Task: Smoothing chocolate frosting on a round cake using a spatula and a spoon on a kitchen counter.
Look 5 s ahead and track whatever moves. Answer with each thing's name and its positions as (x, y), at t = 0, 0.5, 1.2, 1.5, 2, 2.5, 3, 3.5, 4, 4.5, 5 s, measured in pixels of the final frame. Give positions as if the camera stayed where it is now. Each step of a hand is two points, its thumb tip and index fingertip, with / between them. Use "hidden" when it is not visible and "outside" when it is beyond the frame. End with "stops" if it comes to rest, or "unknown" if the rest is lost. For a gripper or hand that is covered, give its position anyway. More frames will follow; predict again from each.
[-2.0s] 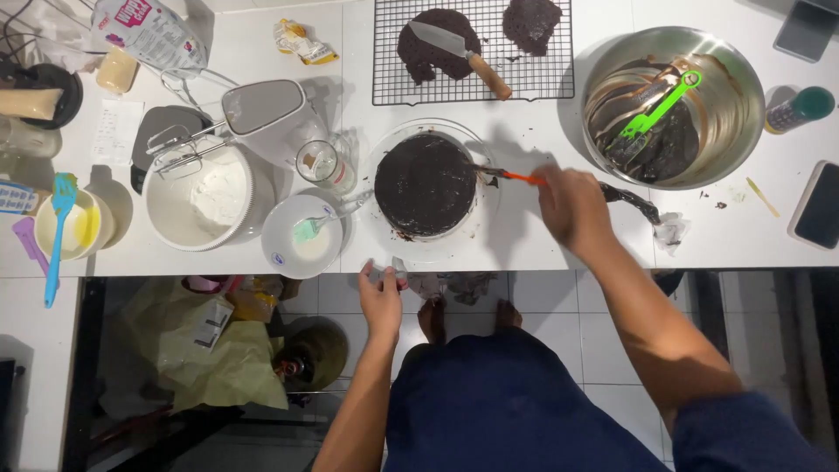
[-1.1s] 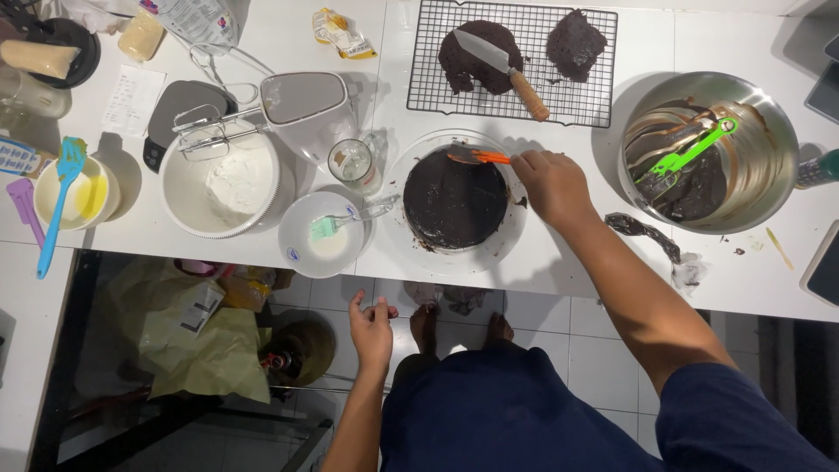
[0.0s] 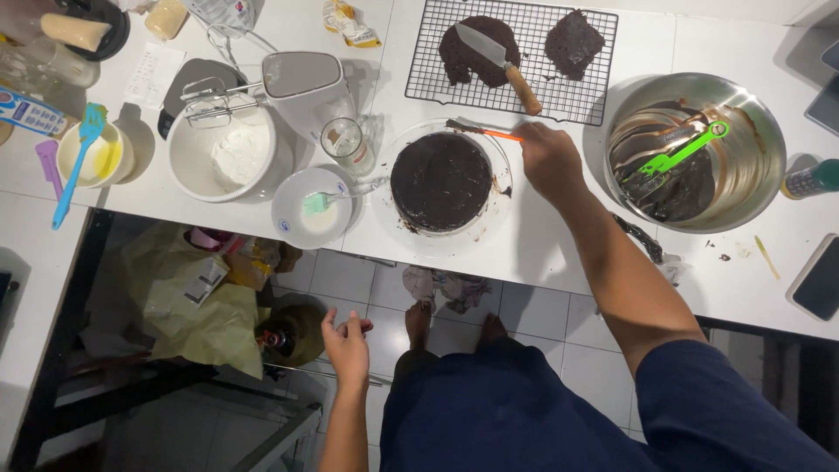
orange spatula: (496, 132) (492, 178) (508, 185) (501, 201) (468, 247) (416, 287) (481, 188) (442, 136) (417, 164) (445, 176) (416, 125)
left hand: (353, 314)/(336, 310) (330, 324)/(314, 316) (316, 305)/(305, 293) (311, 310)/(301, 298) (305, 314)/(296, 299) (314, 310)/(305, 295) (319, 299)/(309, 292) (348, 316)/(335, 315) (340, 345)/(325, 346) (334, 346)/(320, 345) (325, 357)/(316, 356)
right hand: (526, 133)/(519, 138) (536, 200)/(517, 191) (526, 211)/(520, 204) (509, 229)/(506, 226) (453, 274)/(464, 269) (412, 314)/(414, 306) (500, 216)/(499, 208) (472, 141)/(465, 140) (449, 175)/(440, 169) (472, 186)/(467, 181) (444, 94)/(449, 108)

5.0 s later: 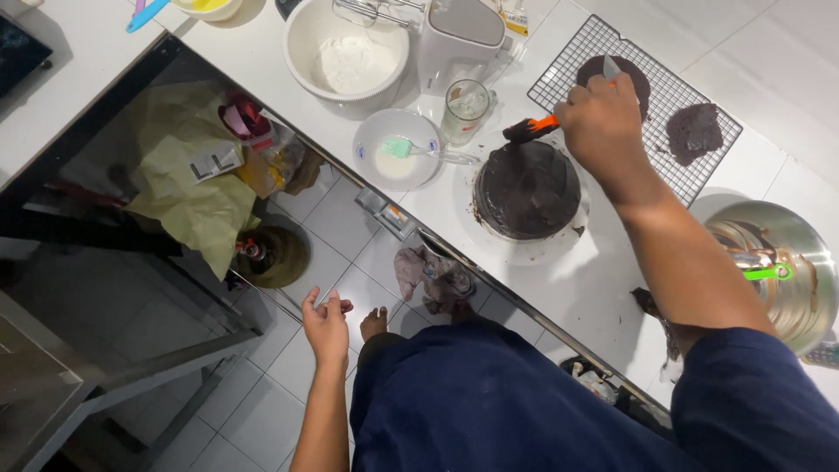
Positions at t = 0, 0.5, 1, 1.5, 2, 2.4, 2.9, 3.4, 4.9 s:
orange spatula: (541, 126) (521, 113) (490, 143) (477, 181) (529, 165) (496, 151) (487, 204) (510, 239) (573, 214)
left hand: (332, 294)/(319, 288) (298, 314)/(290, 311) (294, 313)/(282, 310) (300, 314)/(287, 311) (316, 309)/(302, 304) (311, 320)/(299, 316) (315, 337)/(299, 336) (338, 359)/(321, 356) (471, 340)/(470, 325)
right hand: (586, 112)/(583, 127) (564, 85)/(558, 104) (512, 127)/(519, 132) (489, 175)/(500, 182) (574, 155)/(560, 157) (587, 186)/(542, 147) (507, 194)/(519, 202) (530, 240)/(551, 248) (633, 173)/(631, 177)

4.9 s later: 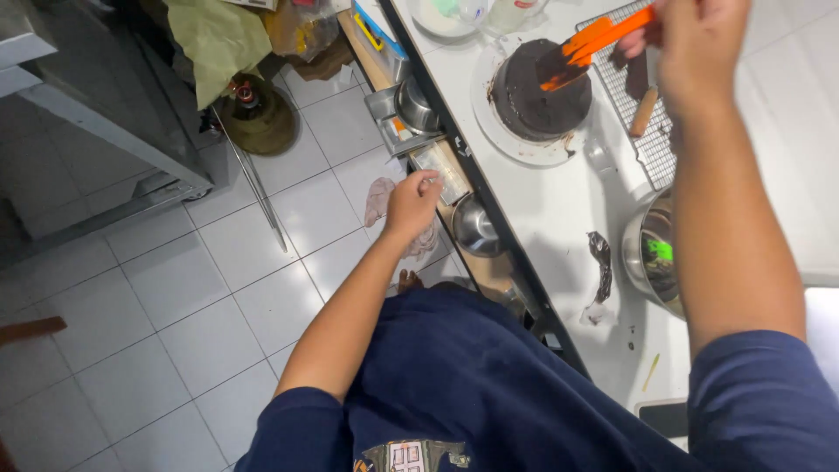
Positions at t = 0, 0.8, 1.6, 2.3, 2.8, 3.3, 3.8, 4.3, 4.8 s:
orange spatula: (596, 39) (507, 24) (514, 77) (551, 123) (593, 127) (664, 103) (653, 217) (519, 198) (467, 169)
piping bag of chocolate frosting: (603, 269) (603, 269) (603, 269) (603, 269) (603, 269) (603, 269) (603, 269) (603, 269) (600, 246)
left hand: (439, 178)/(440, 176) (474, 139)/(473, 141) (472, 145)/(468, 148) (486, 145)/(480, 147) (497, 137)/(483, 134) (480, 113)/(466, 85) (477, 104)/(472, 94) (518, 225)/(526, 218) (453, 173)/(455, 168)
right hand: outside/(665, 1) (504, 15)/(512, 10) (504, 76)/(517, 72) (552, 130)/(561, 124) (598, 128)/(602, 130) (683, 100)/(685, 102) (686, 232)/(687, 233) (525, 239)/(530, 237) (603, 262)/(617, 251)

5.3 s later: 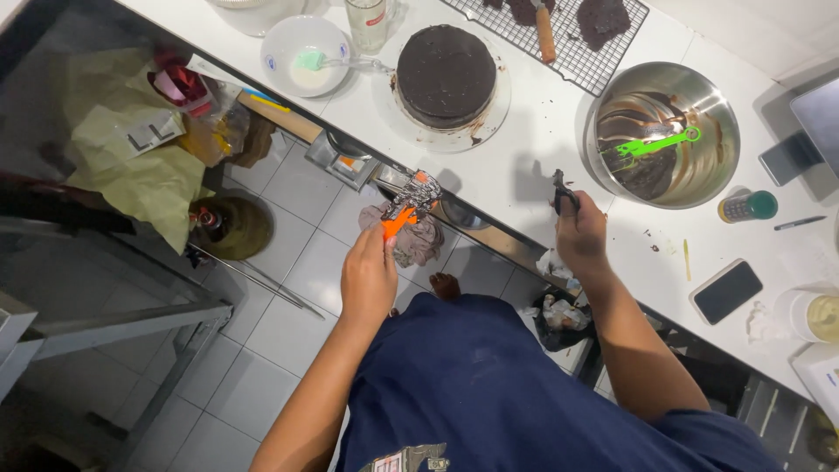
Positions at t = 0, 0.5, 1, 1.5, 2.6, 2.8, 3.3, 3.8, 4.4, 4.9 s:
orange spatula: (400, 219) (421, 240) (385, 290) (360, 311) (391, 265) (403, 261) (422, 160) (420, 128) (437, 134) (398, 85)
piping bag of chocolate frosting: (562, 197) (539, 230) (447, 260) (434, 261) (568, 198) stops
left hand: (394, 239)/(387, 228) (390, 271)/(393, 251) (352, 317)/(359, 298) (329, 341)/(335, 321) (391, 286)/(406, 279) (406, 283)/(416, 273) (313, 325)/(316, 318) (286, 318)/(288, 313) (280, 330)/(283, 325) (270, 364)/(273, 359)
right hand: (565, 198)/(554, 208) (529, 237)/(537, 213) (464, 268)/(471, 265) (448, 270)/(466, 272) (407, 313)/(419, 314) (409, 303)/(408, 303) (434, 184)/(423, 174) (419, 130)/(418, 131) (442, 132)/(440, 137) (398, 75)/(406, 84)

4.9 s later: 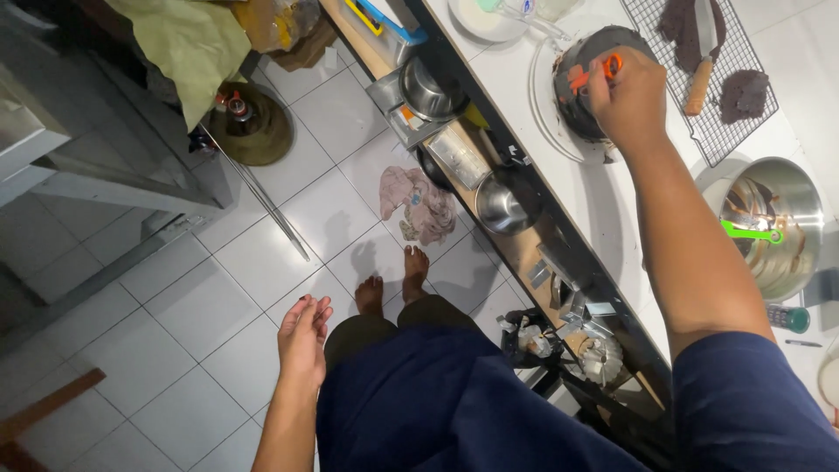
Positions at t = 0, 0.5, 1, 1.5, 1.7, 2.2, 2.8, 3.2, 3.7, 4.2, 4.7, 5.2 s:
orange spatula: (590, 73) (602, 106) (633, 142) (688, 120) (649, 74) (598, 39) (600, 97) (627, 134) (667, 141) (707, 130) (686, 50) (594, 26)
left hand: (313, 301)/(311, 296) (321, 298)/(319, 293) (371, 282)/(365, 278) (392, 289)/(385, 287) (384, 305)/(377, 301) (369, 342)/(362, 339) (384, 310)/(375, 307) (462, 225)/(452, 222) (568, 138)/(545, 142) (555, 138)/(529, 106) (523, 97)/(525, 55) (515, 147)/(500, 135)
right hand: (600, 64)/(597, 76) (612, 98)/(609, 109) (640, 141)/(638, 142) (700, 112)/(682, 120) (682, 40)/(682, 55) (588, 30)/(607, 29) (589, 100)/(605, 92) (622, 140)/(633, 133) (673, 148)/(672, 146) (716, 133)/(716, 131) (712, 36)/(721, 30) (595, 21)/(602, 6)

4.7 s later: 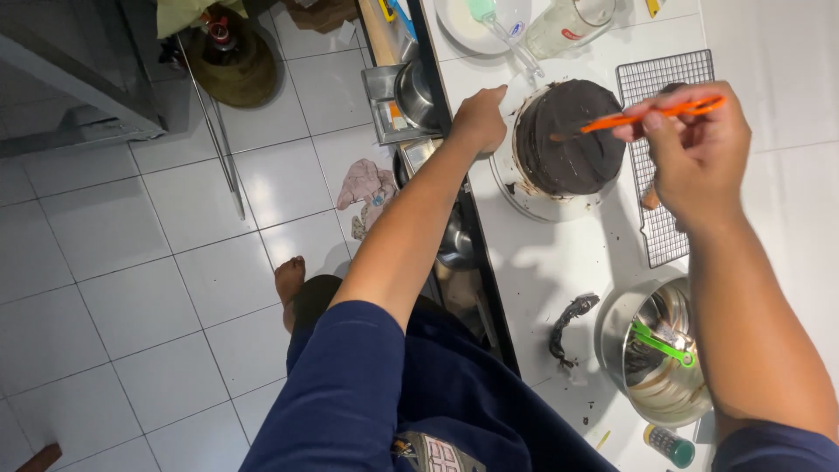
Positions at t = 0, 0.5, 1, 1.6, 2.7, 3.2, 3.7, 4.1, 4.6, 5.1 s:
orange spatula: (629, 119) (556, 66) (543, 102) (554, 187) (661, 228) (699, 187) (560, 67) (541, 116) (557, 183) (596, 210)
left hand: (482, 125)/(501, 85) (454, 170)/(446, 153) (418, 174)/(403, 161) (420, 187)/(404, 169) (503, 193)/(496, 171) (504, 182)/(496, 168) (489, 147)/(491, 128) (479, 140)/(488, 126) (463, 148)/(460, 131) (455, 149)/(452, 137)
right hand: (657, 113)/(667, 110) (558, 60)/(567, 46) (548, 97)/(554, 91) (552, 191)/(552, 181) (679, 244)/(676, 236) (730, 190)/(752, 182) (565, 56)/(581, 49) (550, 100)/(564, 101) (566, 188)/(573, 184) (610, 217)/(619, 217)

